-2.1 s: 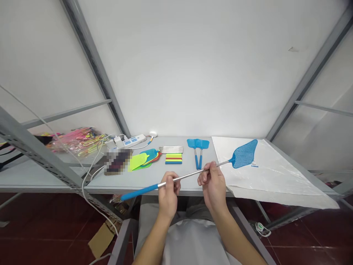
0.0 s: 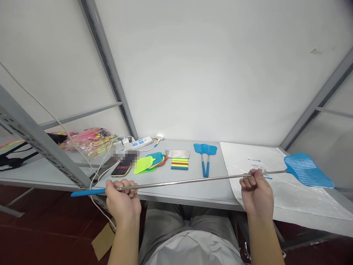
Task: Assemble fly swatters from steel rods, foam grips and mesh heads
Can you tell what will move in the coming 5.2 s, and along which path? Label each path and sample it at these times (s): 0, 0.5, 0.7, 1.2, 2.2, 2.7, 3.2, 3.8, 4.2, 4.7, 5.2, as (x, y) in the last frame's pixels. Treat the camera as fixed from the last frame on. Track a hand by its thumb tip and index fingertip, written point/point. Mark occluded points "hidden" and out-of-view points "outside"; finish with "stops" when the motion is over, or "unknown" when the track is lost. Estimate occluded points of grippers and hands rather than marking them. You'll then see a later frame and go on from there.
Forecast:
blue telescopic fly swatter: (204, 180) (191, 188) (190, 190) (215, 182) (234, 180) (214, 158) (216, 155) (216, 159) (215, 159) (215, 159) (212, 158)
left hand: (112, 178)/(118, 192) (113, 184)/(115, 198) (150, 183)/(156, 193) (154, 177)/(160, 184) (197, 191)/(196, 202) (207, 175)/(209, 182) (209, 164)/(210, 165) (207, 166)/(210, 161) (210, 171)/(210, 160) stops
right hand: (262, 168)/(255, 172) (267, 175)/(256, 176) (233, 179)/(222, 176) (247, 174)/(234, 169) (222, 181)/(211, 172) (209, 171)/(204, 176) (215, 172)/(216, 166) (213, 174)/(210, 166) (214, 175)/(210, 166) (213, 174)/(209, 165) (212, 172)/(206, 165)

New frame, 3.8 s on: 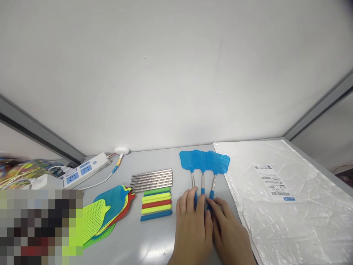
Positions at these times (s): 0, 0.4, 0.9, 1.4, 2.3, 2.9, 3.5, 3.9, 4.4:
blue telescopic fly swatter: (214, 182) (212, 181) (213, 182) (208, 181) (205, 181) (206, 181) (207, 182) (206, 186) (206, 186)
left hand: (206, 212)/(207, 196) (210, 215)/(208, 191) (209, 214)/(207, 192) (206, 211)/(203, 191) (205, 210)/(202, 190) (204, 211)/(203, 191) (206, 211)/(204, 191) (187, 229)/(188, 207) (133, 243)/(140, 230)
right hand: (214, 217)/(207, 200) (217, 219)/(207, 200) (216, 219)/(206, 200) (213, 214)/(202, 198) (212, 213)/(202, 198) (212, 213)/(201, 198) (212, 213)/(203, 197) (211, 217)/(206, 204) (165, 226)/(161, 211)

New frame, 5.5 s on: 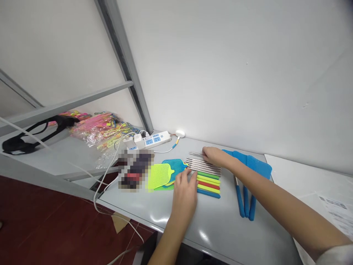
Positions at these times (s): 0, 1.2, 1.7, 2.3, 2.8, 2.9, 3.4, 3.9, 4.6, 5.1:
telescopic steel rod: (197, 154) (205, 166) (204, 177) (204, 188) (209, 174) (209, 173) (213, 167) (237, 180) (279, 223) outside
neon yellow foam grip: (208, 178) (203, 171) (178, 194) (181, 196) (190, 195) (190, 194) (192, 195) (211, 206) (220, 225) outside
left hand: (193, 182)/(197, 173) (197, 173)/(198, 165) (174, 187)/(179, 188) (188, 193)/(189, 197) (198, 193)/(196, 203) (197, 193)/(194, 204) (200, 195)/(199, 203) (220, 207)/(219, 214) (230, 228)/(224, 242) outside
right hand: (202, 159)/(201, 153) (211, 174)/(215, 177) (210, 186)/(215, 192) (212, 195)/(215, 196) (211, 179)/(215, 180) (211, 179)/(215, 180) (212, 172)/(215, 182) (228, 181)/(222, 193) (251, 208)/(252, 244) outside

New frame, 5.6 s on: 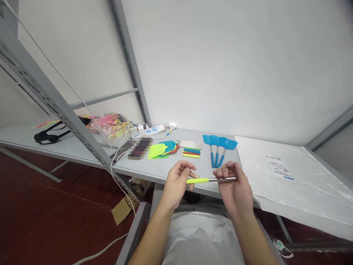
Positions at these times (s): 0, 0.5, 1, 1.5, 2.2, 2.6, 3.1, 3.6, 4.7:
telescopic steel rod: (223, 180) (215, 173) (201, 170) (158, 161) (140, 162) (139, 164) (113, 177) (118, 174) (208, 163)
neon yellow foam grip: (197, 180) (192, 178) (179, 180) (158, 169) (149, 179) (150, 179) (138, 182) (140, 181) (197, 168)
neon yellow mesh swatter head: (157, 151) (157, 151) (157, 151) (157, 151) (155, 154) (152, 158) (146, 166) (162, 174) (239, 156)
left hand: (193, 167)/(193, 168) (171, 162)/(191, 167) (159, 170)/(180, 176) (159, 165)/(163, 169) (144, 166)/(151, 169) (144, 167)/(151, 170) (127, 176)/(135, 177) (131, 174)/(137, 175) (203, 168)/(205, 171)
right hand: (236, 163)/(229, 167) (221, 162)/(217, 171) (201, 159)/(197, 170) (158, 145)/(151, 153) (153, 163)/(149, 159) (147, 165)/(148, 154) (142, 173)/(145, 164) (161, 185)/(161, 173) (232, 157)/(230, 161)

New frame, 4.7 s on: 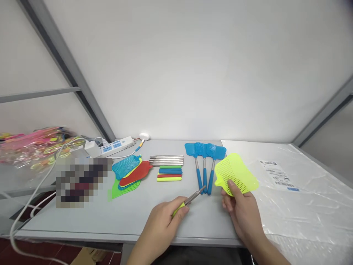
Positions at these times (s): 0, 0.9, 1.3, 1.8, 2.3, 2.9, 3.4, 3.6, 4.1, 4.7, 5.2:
telescopic steel rod: (195, 196) (200, 198) (199, 201) (190, 215) (192, 249) (199, 226) (222, 228) (223, 223) (233, 226) (206, 228) (213, 219)
neon yellow foam grip: (179, 209) (184, 210) (186, 210) hidden hidden outside outside (95, 262) (126, 226) outside (20, 263)
neon yellow mesh swatter head: (236, 175) (236, 177) (232, 180) (224, 188) (233, 213) (288, 195) outside (339, 199) outside outside outside
left hand: (188, 208)/(192, 210) (191, 213)/(195, 212) (191, 215)/(196, 212) (181, 225)/(183, 234) (193, 259)/outside (151, 246)/(151, 255) (155, 250)/(158, 242) (164, 240)/(169, 234) (152, 250)/(176, 234) (22, 259)/(51, 251) (70, 240)/(87, 235)
right hand: (228, 181)/(226, 185) (227, 186)/(221, 197) (222, 189)/(220, 202) (210, 202)/(211, 223) (195, 236)/(198, 251) (243, 194)/(257, 219) (257, 206)/(265, 237) (234, 210)/(241, 241) (237, 210)/(243, 246) (266, 195)/(284, 229) (272, 190)/(280, 217)

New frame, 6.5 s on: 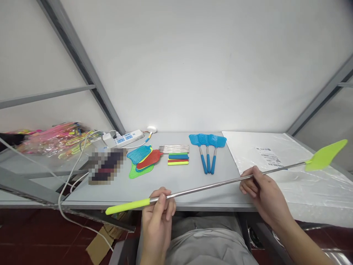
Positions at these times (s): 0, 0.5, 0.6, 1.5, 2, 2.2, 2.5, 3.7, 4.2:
telescopic steel rod: (229, 182) (201, 188) (200, 183) (163, 180) (194, 176) (202, 178) (203, 182) (203, 142) (203, 142)
neon yellow foam grip: (128, 206) (111, 210) (111, 204) (105, 207) (146, 193) (155, 192) (182, 190) (203, 148) (204, 148)
neon yellow mesh swatter head: (327, 155) (303, 161) (298, 156) (213, 154) (249, 159) (256, 163) (234, 170) (203, 132) (202, 134)
left hand: (162, 194)/(166, 193) (109, 194)/(111, 200) (105, 192)/(105, 197) (100, 194)/(106, 196) (128, 183)/(125, 194) (123, 181)/(136, 185) (161, 183)/(172, 183) (205, 160)/(208, 157) (209, 156)/(210, 157)
right hand: (253, 168)/(243, 177) (274, 159)/(259, 155) (270, 155)/(256, 150) (194, 157)/(178, 153) (236, 152)/(227, 139) (240, 157)/(234, 144) (220, 164)/(213, 150) (214, 175)/(212, 167) (213, 175)/(211, 168)

